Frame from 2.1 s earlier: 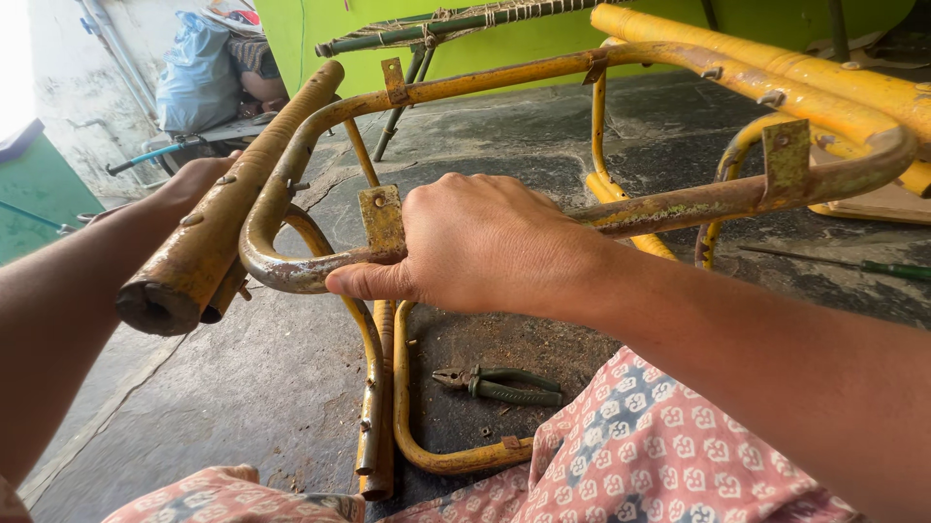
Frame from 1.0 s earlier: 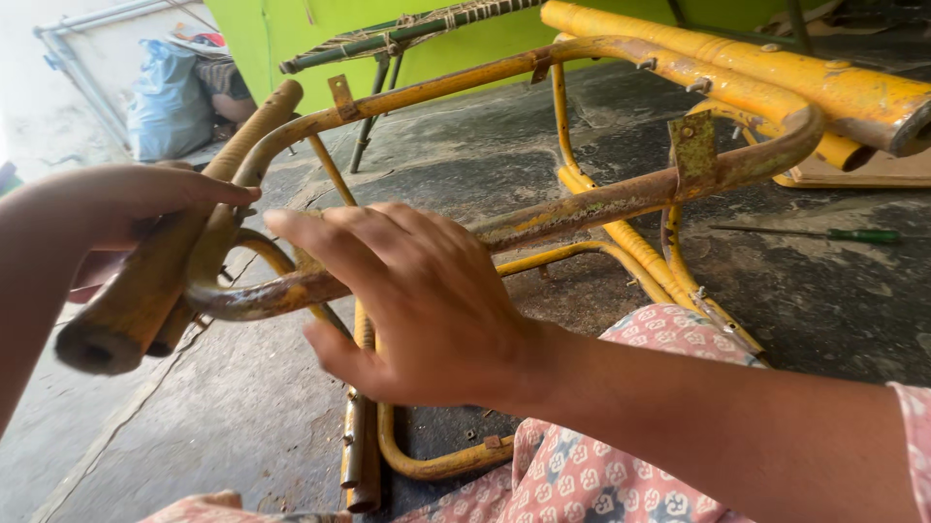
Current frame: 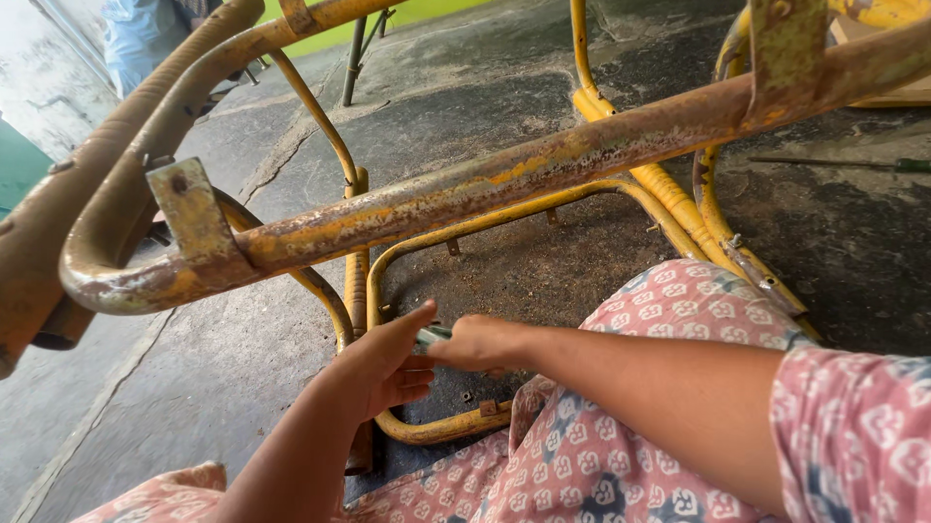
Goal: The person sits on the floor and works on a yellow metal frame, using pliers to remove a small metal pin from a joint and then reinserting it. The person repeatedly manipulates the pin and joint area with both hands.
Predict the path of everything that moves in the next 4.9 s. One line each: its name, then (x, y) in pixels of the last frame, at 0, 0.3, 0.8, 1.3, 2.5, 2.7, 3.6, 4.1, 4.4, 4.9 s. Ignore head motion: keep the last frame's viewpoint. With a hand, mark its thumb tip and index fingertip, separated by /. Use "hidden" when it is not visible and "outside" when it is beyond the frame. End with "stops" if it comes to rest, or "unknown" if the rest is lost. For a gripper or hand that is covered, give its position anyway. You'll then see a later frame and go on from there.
green-handled pliers: (433, 340) (380, 378) (44, 522) outside (141, 318) (130, 315) (165, 291) (123, 328) (139, 335) outside
yellow tubular metal frame: (487, 177) (487, 177) (487, 177) (487, 177) (465, 188) (465, 180) (475, 180) (460, 179) (459, 177) (463, 166)
left hand: (432, 308)/(435, 346) (406, 344)/(417, 367) (108, 459)/(117, 447) outside/(1, 249) (60, 211)/(117, 227) (64, 214)/(121, 230) (69, 222)/(123, 238) (116, 242)/(163, 263) (112, 272)/(154, 283) (85, 222)/(119, 227)
right hand: (432, 358)/(468, 367) (384, 415)/(402, 382) (239, 482)/(266, 403) (263, 312)/(296, 100) (266, 212)/(241, 248) (268, 218)/(248, 256) (268, 215)/(247, 253) (261, 209)/(235, 227) (269, 214)/(244, 229) (252, 208)/(238, 241)

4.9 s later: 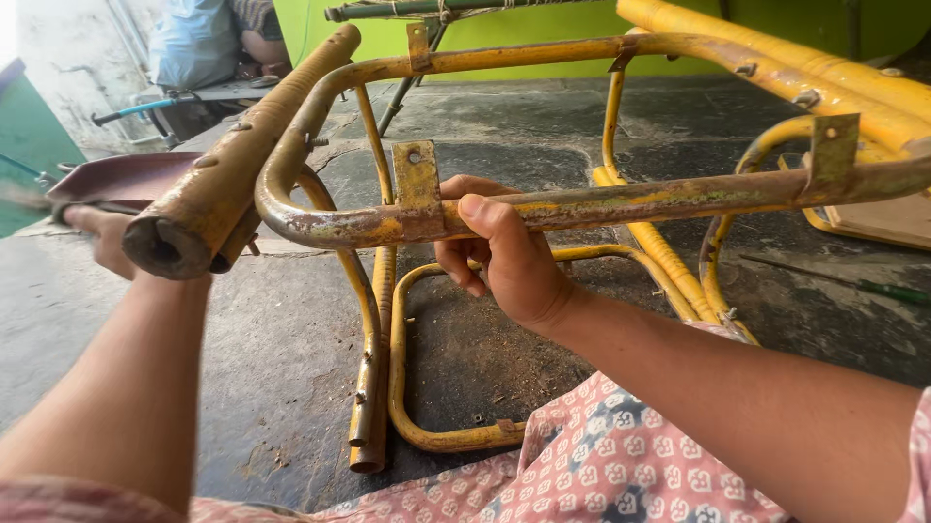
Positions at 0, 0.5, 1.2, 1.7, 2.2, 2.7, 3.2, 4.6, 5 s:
green-handled pliers: (65, 212) (284, 247) (250, 271) (127, 174) (277, 258) (172, 159) (252, 264) (233, 316) (329, 379)
yellow tubular metal frame: (560, 209) (576, 211) (566, 213) (552, 215) (571, 222) (563, 220) (564, 223) (549, 226) (559, 211)
left hand: (221, 188)/(236, 198) (195, 168)/(206, 170) (202, 179)/(215, 182) (211, 178)/(225, 182) (235, 176)/(247, 181) (172, 167)/(195, 172) (200, 176)/(221, 178) (217, 280)/(234, 296) (355, 373)/(352, 384)
right hand: (467, 201)/(432, 224) (475, 198)/(446, 232) (476, 200)/(437, 220) (468, 204)/(432, 210) (478, 206)/(446, 232) (481, 207)/(444, 207) (471, 205)/(431, 213) (459, 228)/(427, 249) (552, 286)/(545, 281)

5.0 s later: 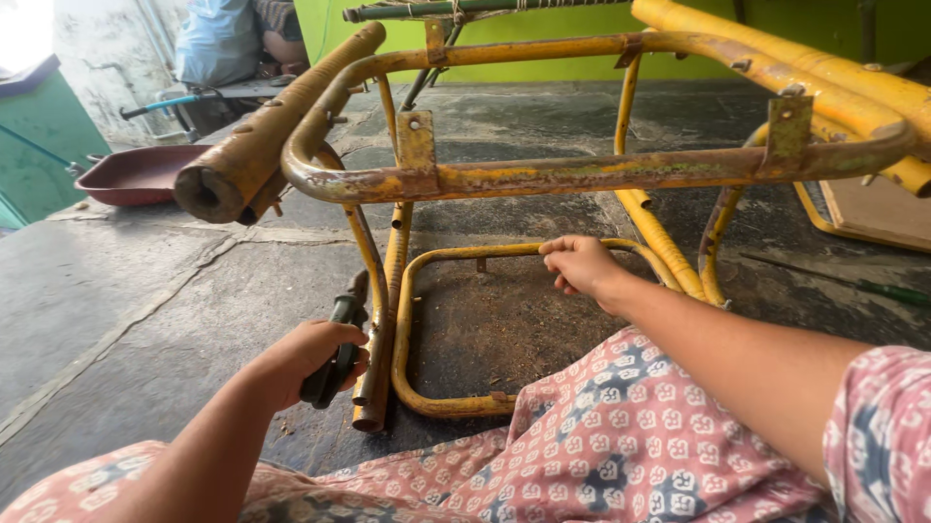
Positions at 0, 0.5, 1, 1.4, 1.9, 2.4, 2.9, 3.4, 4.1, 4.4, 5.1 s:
green-handled pliers: (337, 341) (443, 328) (447, 352) stops
yellow tubular metal frame: (553, 174) (553, 174) (553, 174) (553, 174) (553, 174) (515, 185) stops
small metal nut: (474, 389) (474, 389) hidden hidden hidden hidden (360, 102) (358, 101) (362, 92) stops
left hand: (361, 333)/(359, 344) (432, 351)/(439, 318) (413, 317)/(407, 298) (376, 300)/(372, 283) (390, 204)/(413, 191) (332, 97)/(299, 105) (345, 115)/(310, 119) (341, 111)/(323, 120) (343, 113)/(326, 126) stops
right hand: (548, 260)/(542, 256) (509, 339)/(493, 331) (483, 386)/(473, 387) (479, 353)/(485, 349) (421, 59)/(400, 26) (385, 66)/(381, 70) (368, 94)/(363, 88) (362, 91)/(364, 94) (364, 80)/(365, 100) (403, 89)/(379, 87) (391, 123)/(356, 81)

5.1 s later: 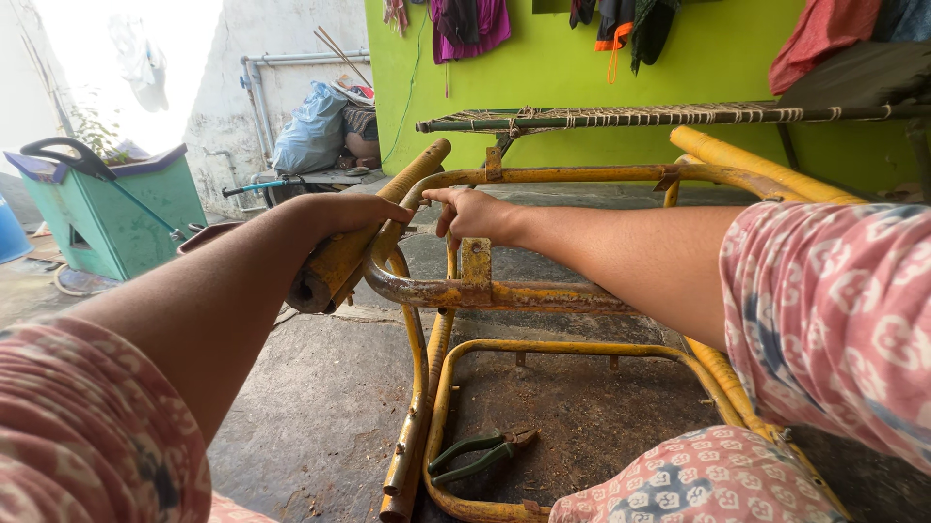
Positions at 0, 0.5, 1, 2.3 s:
right hand: (451, 230)/(424, 192) (420, 197)/(427, 211) (448, 215)/(436, 210) (452, 213)/(434, 215)

